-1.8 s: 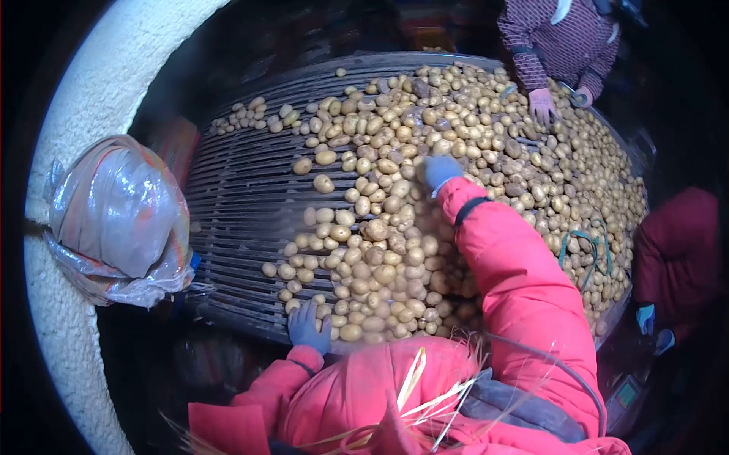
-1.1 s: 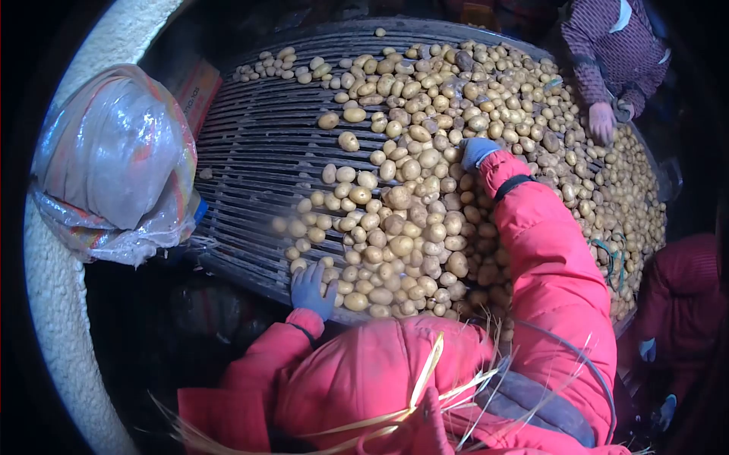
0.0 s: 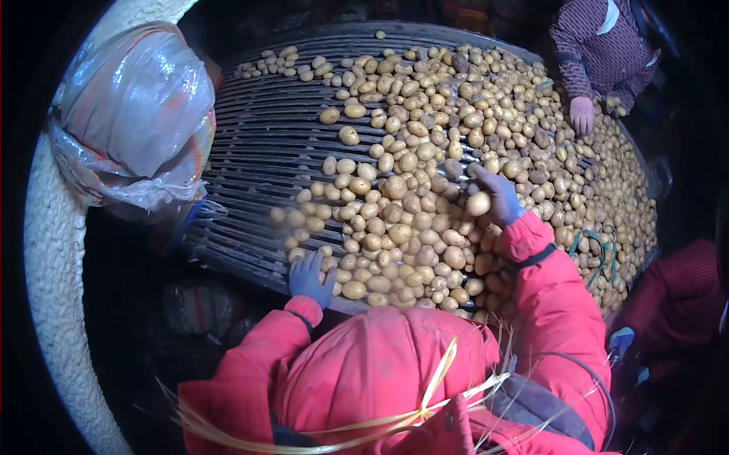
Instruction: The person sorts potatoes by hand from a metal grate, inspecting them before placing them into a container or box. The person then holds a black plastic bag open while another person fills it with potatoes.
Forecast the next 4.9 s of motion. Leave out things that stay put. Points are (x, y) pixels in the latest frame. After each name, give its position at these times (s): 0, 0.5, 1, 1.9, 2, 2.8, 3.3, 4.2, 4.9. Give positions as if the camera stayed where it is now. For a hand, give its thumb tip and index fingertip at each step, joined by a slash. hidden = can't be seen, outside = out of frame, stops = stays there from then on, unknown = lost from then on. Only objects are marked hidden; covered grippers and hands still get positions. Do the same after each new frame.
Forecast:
handful of yellow potatoes: (477, 200) (386, 214) (434, 235) (443, 173) (441, 173) (551, 330) (533, 348) (521, 374) (516, 389)
oval yellow potato: hidden hidden hidden hidden hidden hidden hidden (506, 261) (489, 348)
left hand: (334, 272)/(322, 253) (334, 271)/(321, 252) (334, 272)/(322, 253) (334, 272)/(322, 252) (334, 272)/(322, 253) (435, 196)/(436, 169) (429, 199)/(439, 180) (494, 275)/(512, 241) (509, 334)/(520, 346)
right hand: (476, 170)/(468, 176) (380, 221)/(385, 210) (427, 253)/(429, 216) (429, 173)/(432, 162) (426, 173)/(428, 165) (563, 326)/(550, 306) (545, 346)/(535, 322) (522, 371)/(528, 343) (524, 389)/(536, 357)

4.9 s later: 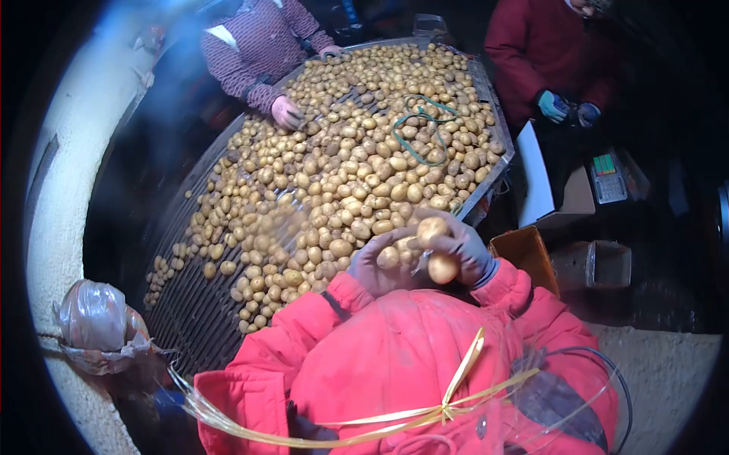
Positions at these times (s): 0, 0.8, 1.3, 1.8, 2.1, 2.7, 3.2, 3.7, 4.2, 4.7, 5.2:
handful of yellow potatoes: (434, 248) (479, 256) (577, 258) hidden hidden hidden hidden hidden hidden hidden hidden
black plastic bag: hidden (575, 133) (575, 133) (575, 133) (575, 133) (575, 133) (575, 133) (575, 133) (592, 139) (573, 161) (560, 157)
left hand: (383, 234)/(409, 229) (470, 235)/(468, 227) (467, 237)/(464, 226) (347, 263)/(344, 254) (325, 303)/(309, 293) (354, 284)/(341, 266) (467, 233)/(466, 210) (543, 195)/(546, 180) (561, 203)/(561, 197) (544, 216)/(538, 206) (532, 213)/(530, 204)
right hand: (428, 240)/(416, 217) (494, 242)/(481, 241) (597, 251)/(583, 243) (539, 233)/(525, 234) (454, 198)/(460, 185) (455, 228)/(467, 203) (555, 206)/(570, 190) (564, 157)/(566, 139) (580, 216)/(584, 217) (571, 228)/(575, 225) (564, 227)/(569, 227)

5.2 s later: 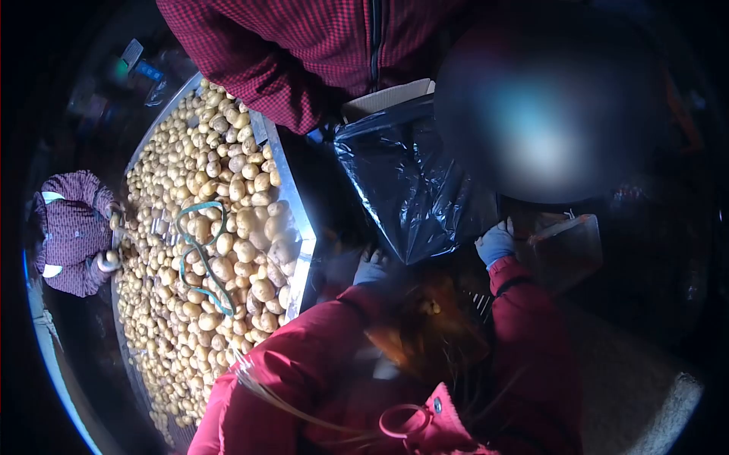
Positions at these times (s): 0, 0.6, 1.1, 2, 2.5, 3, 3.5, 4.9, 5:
handful of yellow potatoes: hidden hidden hidden hidden hidden hidden hidden (210, 394) (188, 365)
white cardboard box: (419, 171) (418, 176) (434, 242) (422, 207) (422, 207) (414, 193) (414, 193) hidden hidden
black plastic bag: (412, 182) (410, 176) (434, 242) (424, 209) (426, 213) (414, 193) (414, 193) hidden hidden
left hand: (402, 280)/(399, 258) (412, 278)/(401, 247) (386, 275)/(391, 265) (393, 265)/(393, 246) (389, 298)/(388, 278) (354, 381)/(353, 359) (249, 448)/(237, 437) outside/(248, 452) outside/(248, 453)
right hand: (478, 239)/(488, 230) (476, 234)/(482, 222) (469, 249)/(478, 237) (460, 246)/(471, 243) (471, 256)/(483, 246) (467, 296)/(474, 280) (294, 330)/(306, 318) (194, 388)/(200, 389) (189, 372)/(178, 357)

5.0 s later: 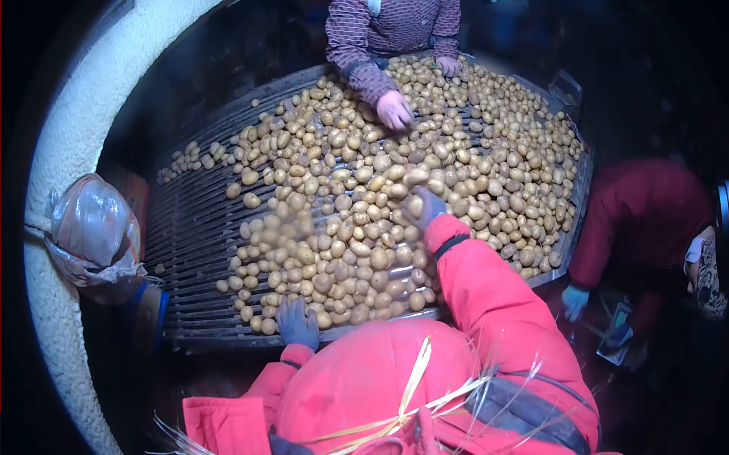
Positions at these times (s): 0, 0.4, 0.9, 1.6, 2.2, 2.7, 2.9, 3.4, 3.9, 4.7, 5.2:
handful of yellow potatoes: (412, 206) (462, 162) (442, 162) (497, 157) (481, 166) (494, 164) (487, 161) (423, 178) (426, 168) (422, 166) (429, 178)
left hand: (312, 313)/(302, 300) (312, 314)/(302, 299) (311, 316)/(302, 299) (310, 316)/(301, 300) (309, 316)/(301, 300) (311, 316)/(301, 300) (310, 316)/(301, 300) (311, 316)/(301, 299) (311, 316)/(302, 300) (312, 314)/(302, 298) (380, 169)/(380, 154)
right hand: (403, 208)/(412, 190) (466, 149)/(464, 149) (438, 155)/(439, 153) (494, 145)/(496, 139) (477, 169)/(484, 155) (490, 149)/(480, 152) (484, 147)/(476, 147) (419, 185)/(421, 172) (417, 173)/(424, 166) (423, 170)/(423, 170) (424, 187)/(430, 177)

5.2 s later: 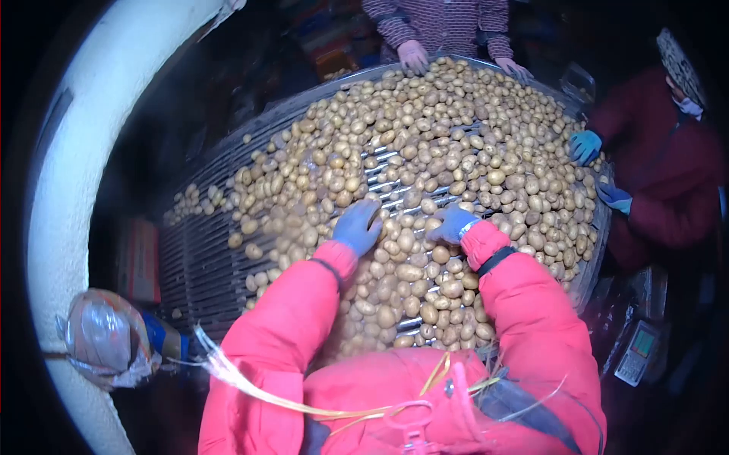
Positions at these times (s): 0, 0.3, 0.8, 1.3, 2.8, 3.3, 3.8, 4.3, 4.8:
handful of yellow potatoes: (434, 225) (431, 221) (436, 215) (470, 244) hidden hidden hidden hidden hidden
pair of yellow potatoes: hidden hidden (418, 205) (410, 231) hidden hidden hidden hidden hidden
left hand: (378, 223)/(377, 205) (418, 201)/(412, 181) (422, 214)/(424, 194) (412, 214)/(426, 211) (400, 344)/(400, 327) (343, 362)/(326, 345) (345, 339)/(328, 321) (348, 318)/(331, 294) (356, 345)/(336, 317)
right hand: (429, 239)/(436, 221) (424, 234)/(430, 224) (424, 224)/(436, 208) (481, 232)/(459, 226) (532, 366)/(539, 354) (458, 321)/(453, 299) (469, 254)/(474, 242) (369, 288)/(366, 273) (402, 272)/(395, 257)

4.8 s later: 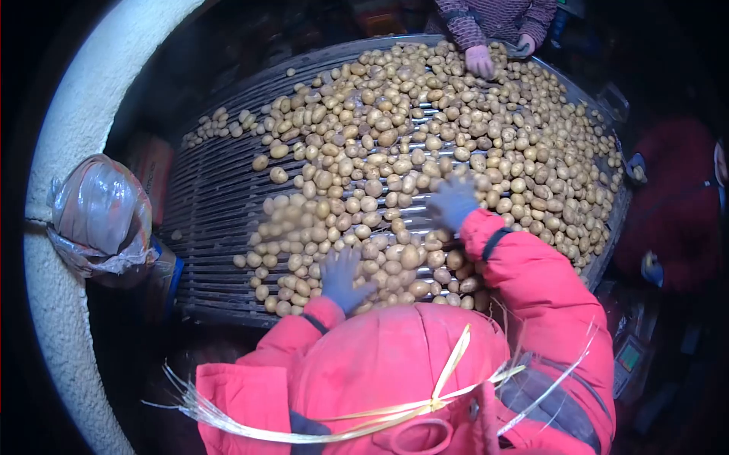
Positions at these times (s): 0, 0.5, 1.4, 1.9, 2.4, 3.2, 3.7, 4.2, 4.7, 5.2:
left hand: (373, 282)/(357, 248) (381, 272)/(361, 233) (381, 235)/(368, 207) (423, 225)/(405, 197) (393, 299)/(405, 287) (322, 306)/(288, 273) (360, 250)/(336, 222) (422, 280)/(431, 262) (315, 246)/(318, 234) (364, 309)/(356, 280)
right hand: (435, 214)/(430, 199) (404, 196)/(398, 186) (437, 217)/(437, 208) (494, 293)/(487, 286) (447, 282)/(447, 282) (477, 285)/(478, 275) stops

